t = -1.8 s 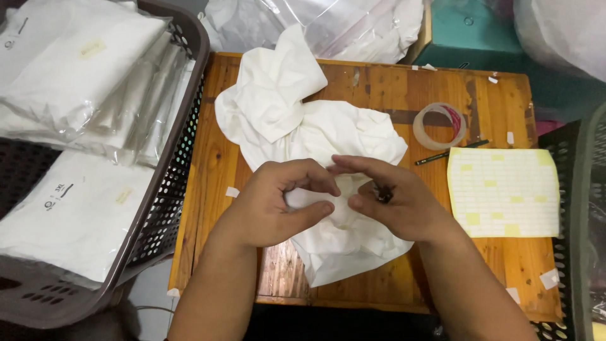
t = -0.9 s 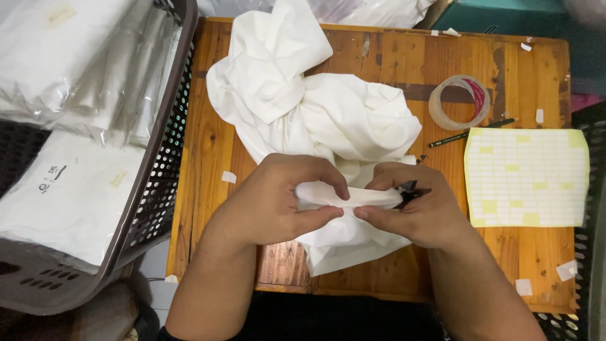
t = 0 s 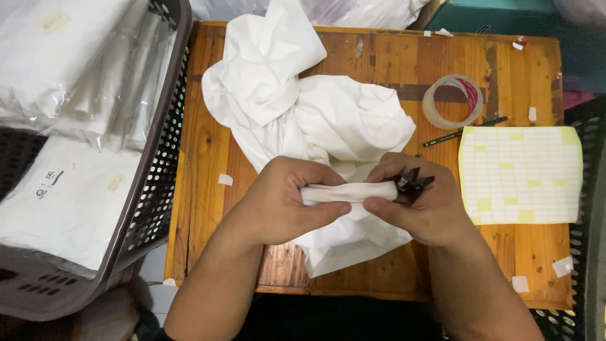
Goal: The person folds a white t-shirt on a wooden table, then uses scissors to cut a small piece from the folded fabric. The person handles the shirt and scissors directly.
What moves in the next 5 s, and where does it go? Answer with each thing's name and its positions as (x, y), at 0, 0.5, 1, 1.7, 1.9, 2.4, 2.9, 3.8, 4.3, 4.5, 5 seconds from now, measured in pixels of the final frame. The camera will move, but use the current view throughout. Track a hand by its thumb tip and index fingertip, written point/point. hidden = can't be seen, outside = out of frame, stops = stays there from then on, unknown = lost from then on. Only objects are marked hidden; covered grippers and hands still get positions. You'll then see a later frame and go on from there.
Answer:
white t-shirt: (315, 135) (311, 134) (305, 132) stops
small black thread scissors: (410, 185) (397, 176) (389, 193) (367, 197) (365, 197) (362, 199) (361, 202) stops
left hand: (346, 202)/(348, 195) (337, 179)/(344, 175) (332, 192)/(338, 182) (343, 201)/(342, 189) (342, 200)/(343, 189) (344, 203)/(343, 190) (336, 205)/(347, 191) stops
right hand: (367, 201)/(371, 185) (400, 191)/(387, 142) (367, 209)/(379, 174) (356, 206)/(364, 187) (354, 206)/(361, 187) (349, 207)/(358, 189) (352, 212)/(359, 193) (346, 209)/(356, 188) stops

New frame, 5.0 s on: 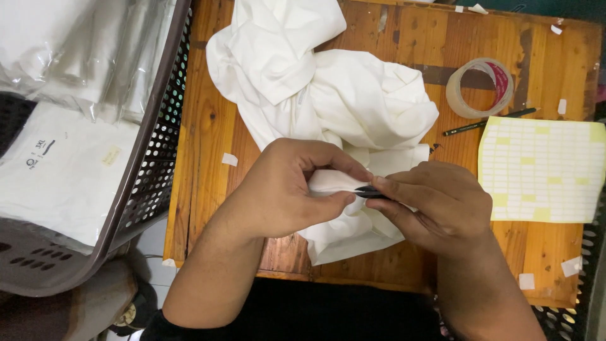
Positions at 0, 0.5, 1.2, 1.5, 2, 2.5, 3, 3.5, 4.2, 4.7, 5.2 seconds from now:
left hand: (357, 197)/(366, 180) (354, 195)/(367, 174) (345, 201)/(368, 157) (344, 201)/(370, 160) (341, 188)/(370, 156) (341, 183)/(370, 156) (340, 180)/(369, 148) (341, 178)/(370, 148) (344, 183)/(370, 148) (343, 184)/(370, 143) (342, 181)/(368, 140)
right hand: (366, 201)/(379, 182) (366, 199)/(378, 181) (366, 201)/(378, 184) (363, 202)/(377, 183) (361, 203)/(372, 186) (360, 208)/(370, 190) stops

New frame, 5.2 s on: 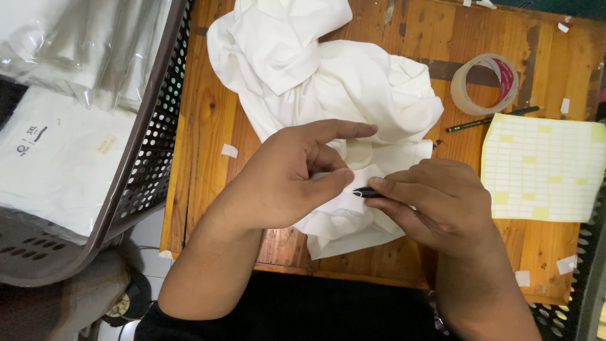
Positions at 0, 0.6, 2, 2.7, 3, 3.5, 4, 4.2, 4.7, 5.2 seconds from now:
small black thread scissors: (377, 193) (386, 189) (389, 188) (380, 189) (379, 189) (380, 190) (380, 189) (380, 188) (387, 187) (382, 191)
left hand: (348, 173)/(375, 132) (358, 201)/(364, 185) (354, 194)/(369, 177) (347, 195)/(371, 178) (346, 196)/(368, 177) (345, 194)/(368, 177) (344, 195)/(368, 176) (345, 194)/(368, 175) (347, 195)/(360, 181) (350, 197)/(366, 184)
right hand: (366, 201)/(377, 185) (375, 197)/(387, 180) (375, 196)/(390, 179) (366, 198)/(380, 181) stops

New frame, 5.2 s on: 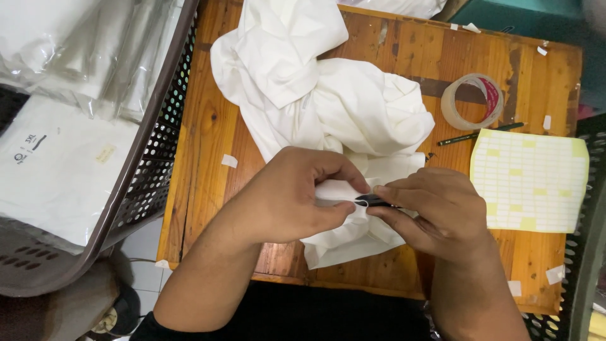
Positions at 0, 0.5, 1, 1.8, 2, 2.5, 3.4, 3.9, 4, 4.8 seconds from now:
left hand: (349, 206)/(364, 194) (349, 205)/(364, 191) (342, 200)/(364, 189) (345, 189)/(365, 194) (347, 188)/(364, 190) (348, 189)/(366, 187) (344, 187)/(366, 178) (344, 186)/(367, 175) stops

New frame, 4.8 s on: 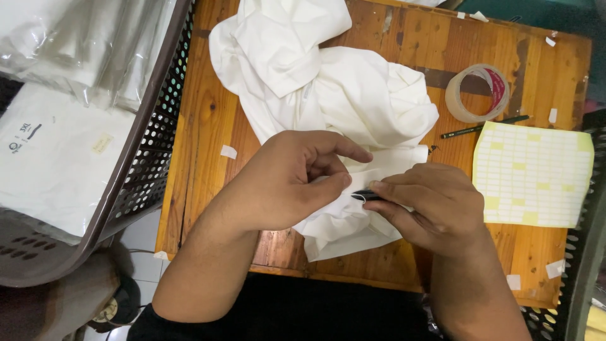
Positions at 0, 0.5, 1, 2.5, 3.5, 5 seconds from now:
small black thread scissors: (376, 196) (375, 196) (373, 196) (393, 190) (394, 193) (398, 188)
left hand: (344, 178)/(370, 162) (348, 178)/(369, 165) (346, 178)/(368, 162) (360, 203)/(361, 182) (358, 186)/(372, 178) (355, 181)/(371, 172)
right hand: (364, 205)/(378, 189) (362, 205)/(376, 189) (361, 206)/(372, 187) (377, 198)/(391, 183) (376, 201)/(391, 183) (378, 193)/(397, 175)

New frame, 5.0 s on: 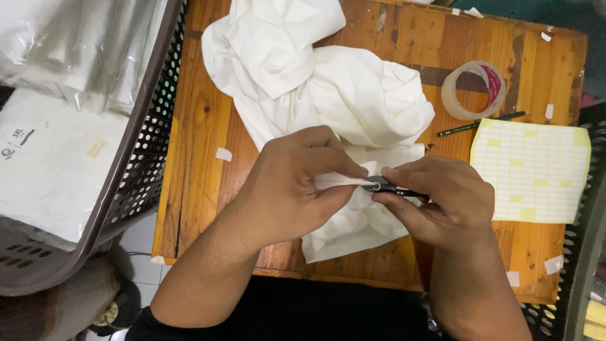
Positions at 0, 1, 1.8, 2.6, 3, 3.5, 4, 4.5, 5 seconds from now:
small black thread scissors: (394, 189) (415, 185) (422, 186) (419, 182) (435, 172) (436, 160) (432, 162) (425, 189) (409, 185)
left hand: (351, 183)/(366, 173) (348, 186)/(364, 175) (369, 180)/(371, 171) (367, 180)/(377, 172) (372, 183)/(376, 174) (373, 189)/(378, 181) (378, 201)/(393, 181) (359, 188)/(384, 175) (363, 190)/(391, 171)
right hand: (374, 194)/(393, 176) (377, 200)/(394, 166) (382, 177)/(392, 173) (386, 175)/(385, 162) (406, 157)/(407, 154) (414, 145)/(414, 137) (412, 146)/(412, 139) (415, 203)/(412, 171) (390, 190)/(391, 171)

